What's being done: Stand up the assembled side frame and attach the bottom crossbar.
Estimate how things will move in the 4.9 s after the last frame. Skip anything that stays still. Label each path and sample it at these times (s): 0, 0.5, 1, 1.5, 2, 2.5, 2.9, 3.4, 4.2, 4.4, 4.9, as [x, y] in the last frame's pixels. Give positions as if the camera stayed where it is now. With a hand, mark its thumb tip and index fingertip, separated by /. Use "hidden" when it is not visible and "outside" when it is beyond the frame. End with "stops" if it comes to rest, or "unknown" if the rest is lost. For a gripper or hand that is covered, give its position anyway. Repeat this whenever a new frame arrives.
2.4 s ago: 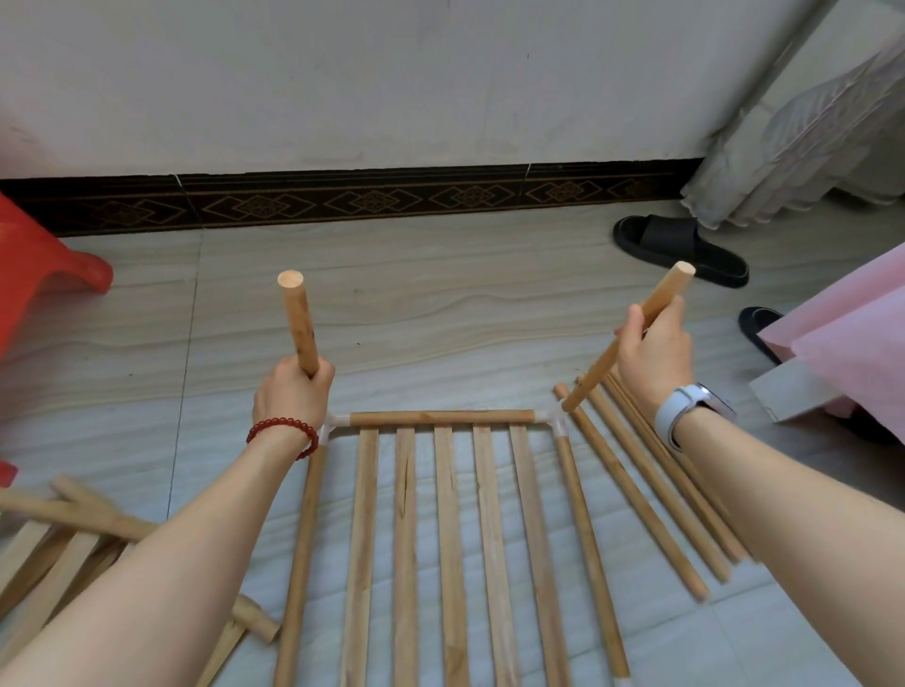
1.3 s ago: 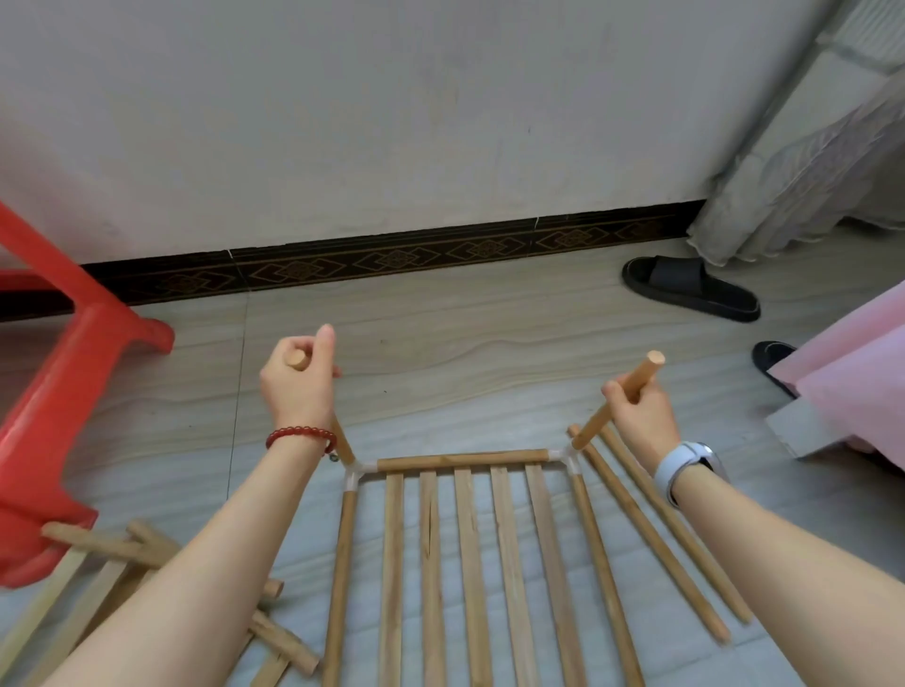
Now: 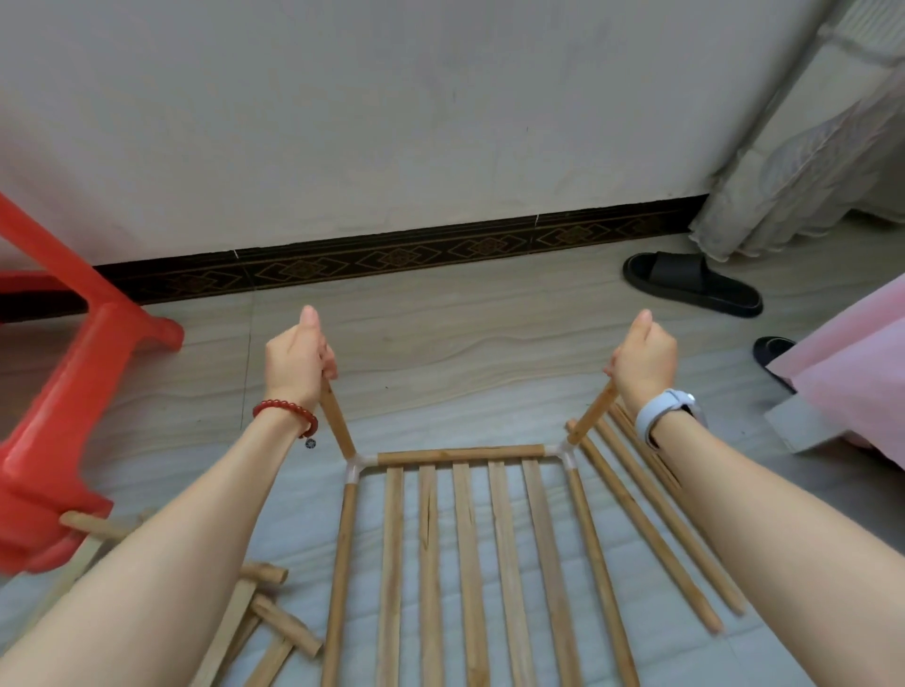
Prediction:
left hand: [306, 307]/[320, 353] [315, 414]/[302, 400] outside unknown
right hand: [648, 309]/[615, 345] [509, 447]/[501, 445] outside outside outside outside outside unknown

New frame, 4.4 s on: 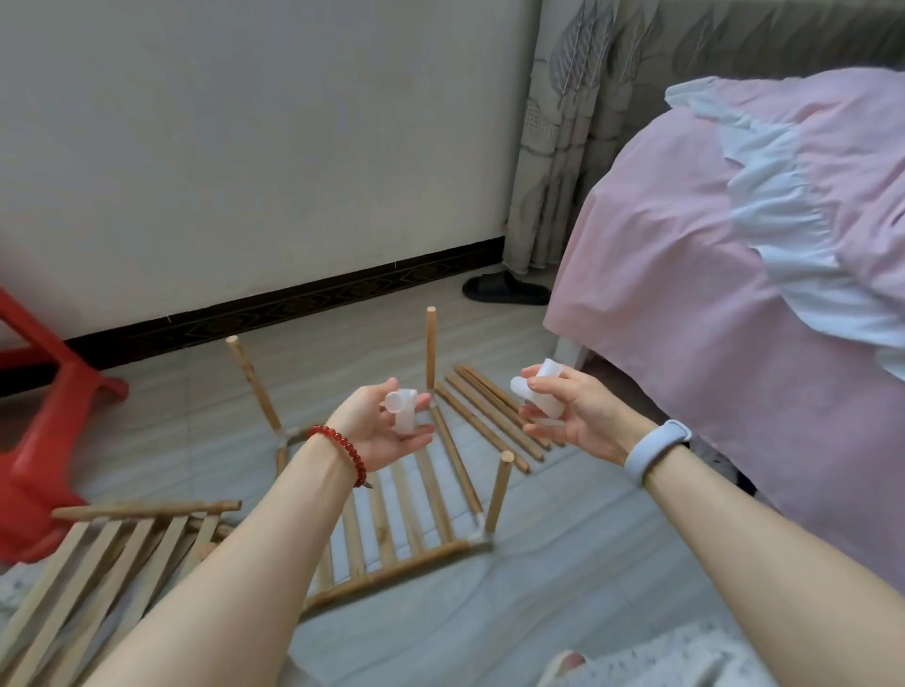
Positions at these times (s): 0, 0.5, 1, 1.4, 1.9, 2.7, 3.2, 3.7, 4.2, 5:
white plastic connector: [540, 390] [538, 424] [506, 443] [495, 453] [497, 454] [490, 452] stops
white plastic connector: [402, 409] [378, 420] [359, 433] [357, 436] [360, 439] [178, 460] [179, 467] [140, 473] [185, 539] [232, 549]
left hand: [402, 385]/[419, 395] [382, 389]/[394, 414] [366, 395]/[374, 421] [367, 398]/[371, 419] [371, 400]/[372, 420] [160, 429]/[199, 437] [163, 400]/[229, 418] [157, 464]/[159, 447] [187, 548]/[207, 511] [211, 558]/[251, 524]
right hand: [522, 386]/[519, 380] [536, 430]/[527, 412] [509, 448]/[496, 429] [499, 449]/[478, 425] [504, 443]/[495, 441] [235, 444]/[217, 426] [204, 458]/[199, 454] [271, 440]/[257, 437] [292, 442]/[279, 442] [323, 452]/[309, 445]

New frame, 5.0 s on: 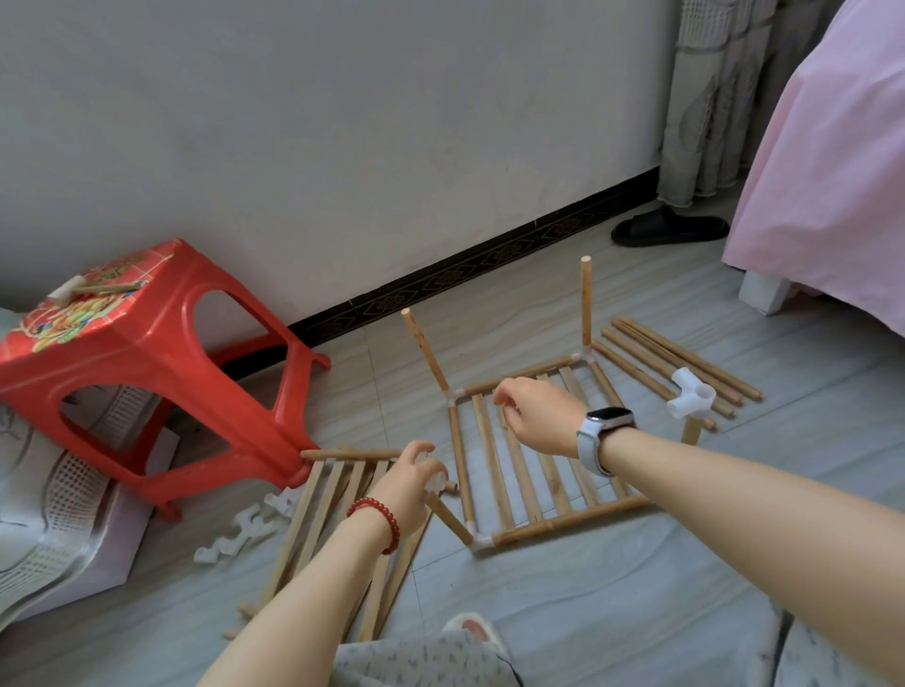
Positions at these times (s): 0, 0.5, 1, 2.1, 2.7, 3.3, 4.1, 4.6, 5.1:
white plastic connector: [437, 482] [430, 476] [422, 471] [422, 471] [422, 471] [422, 471] [422, 471] hidden hidden
white plastic connector: [260, 528] [260, 528] hidden [273, 534] [222, 487] [367, 319] [391, 317] [389, 302] [397, 306]
white plastic connector: hidden hidden hidden [288, 495] [249, 427] [507, 258] [511, 268] [512, 273] [509, 278]
left hand: [421, 487]/[447, 462] [449, 504]/[443, 433] [275, 477]/[286, 466] [260, 535]/[259, 529] [202, 480]/[209, 474] [353, 288]/[351, 303] [388, 298]/[388, 298] [365, 270]/[395, 281] [410, 301]/[401, 290]
right hand: [504, 400]/[490, 395] [520, 431]/[514, 421] [381, 412]/[374, 412] [293, 497]/[293, 491] [241, 404]/[244, 431] [488, 240]/[491, 252] [509, 249]/[500, 263] [511, 254]/[501, 267] [508, 261]/[499, 274]

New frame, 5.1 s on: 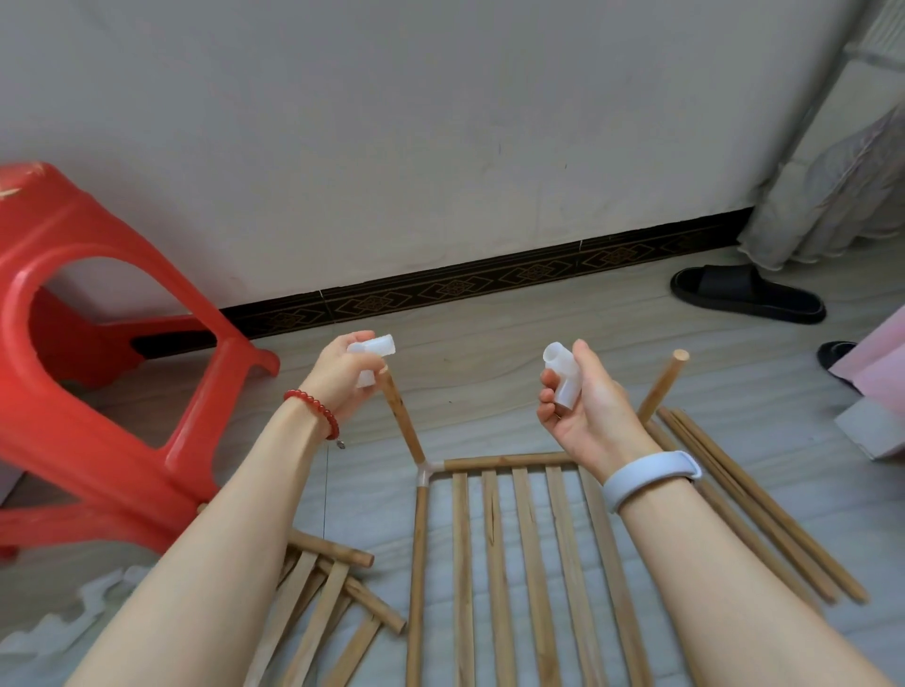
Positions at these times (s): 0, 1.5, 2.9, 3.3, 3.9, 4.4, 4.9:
white plastic connector: [372, 354] [373, 357] [417, 349] [412, 351] [402, 357] [400, 359] [388, 361]
white plastic connector: [563, 371] [541, 380] [676, 351] [678, 351] [664, 346] [676, 356] [683, 360]
left hand: [393, 363]/[382, 336] [354, 345]/[375, 357] [415, 339]/[425, 339] [417, 347]/[429, 341] [389, 342]/[399, 355] [382, 342]/[388, 345] [369, 423]/[366, 417]
right hand: [567, 343]/[548, 359] [554, 364]/[537, 363] [688, 346]/[671, 357] [693, 349]/[676, 367] [686, 381]/[674, 319] [696, 376]/[688, 314] [710, 408]/[694, 401]

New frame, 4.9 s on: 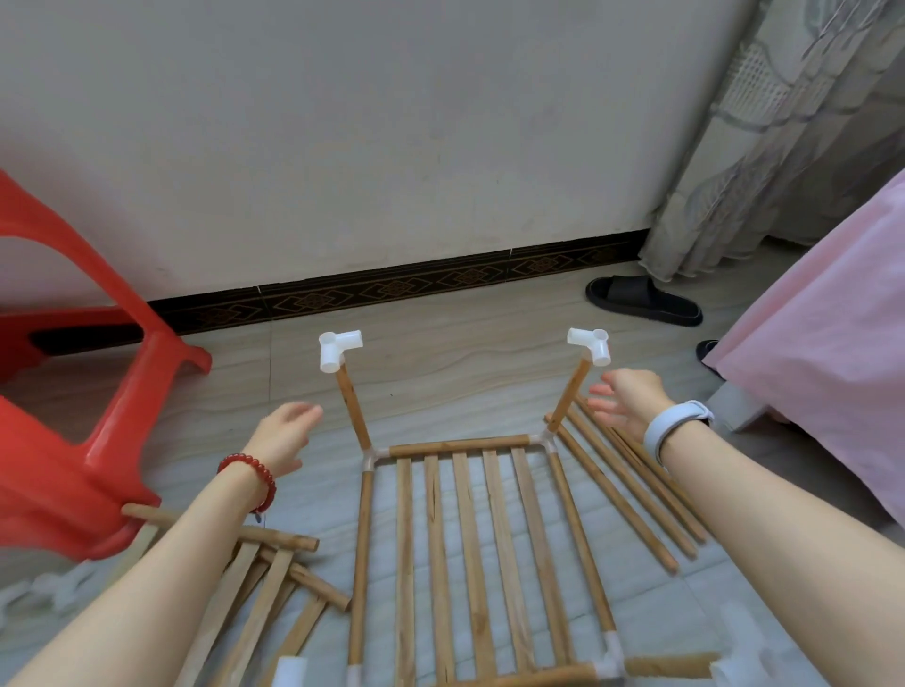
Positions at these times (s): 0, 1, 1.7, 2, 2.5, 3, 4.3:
round wooden rod: hidden hidden outside outside outside [546, 679] outside
right hand: [610, 383]/[599, 379] outside outside outside outside [546, 498]/[522, 564] [901, 547]/[827, 556]

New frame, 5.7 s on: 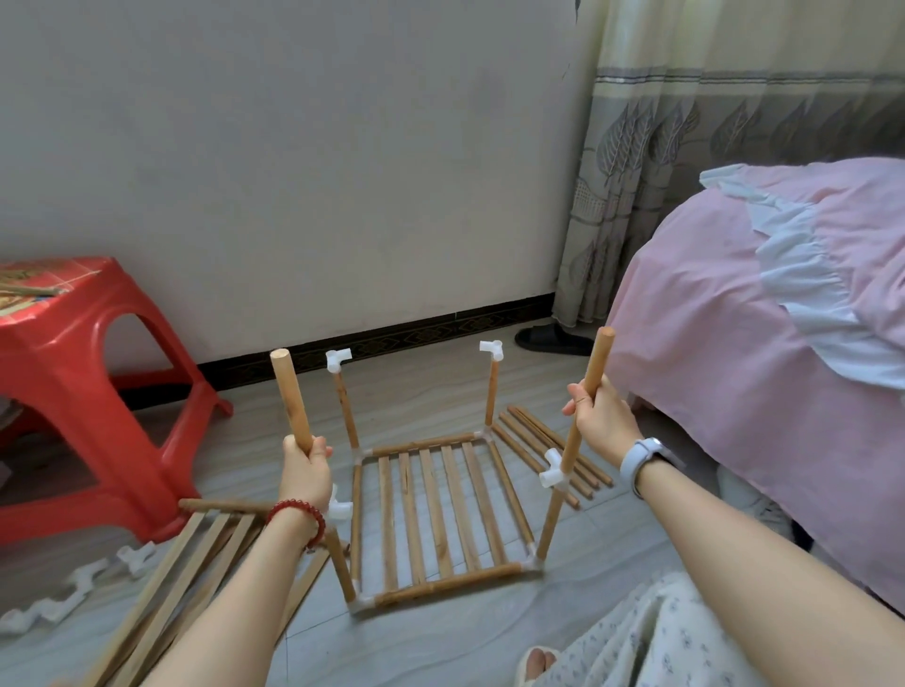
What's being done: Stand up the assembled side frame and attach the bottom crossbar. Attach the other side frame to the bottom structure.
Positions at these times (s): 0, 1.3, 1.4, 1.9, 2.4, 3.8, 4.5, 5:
slatted wooden shelf panel: [198, 595] [198, 595] [185, 606] [187, 601] [93, 466] [418, 216] [406, 350] [392, 364]
left hand: [319, 436]/[321, 441] outside outside outside outside [300, 185]/[264, 134] [335, 362]/[314, 335] [326, 369]/[305, 339]
right hand: [573, 382]/[573, 391] [247, 621]/[243, 630] [244, 625]/[243, 629] [230, 593]/[233, 591] [131, 456]/[121, 457] [423, 282]/[418, 292] [437, 382]/[433, 381] [388, 330]/[391, 328]

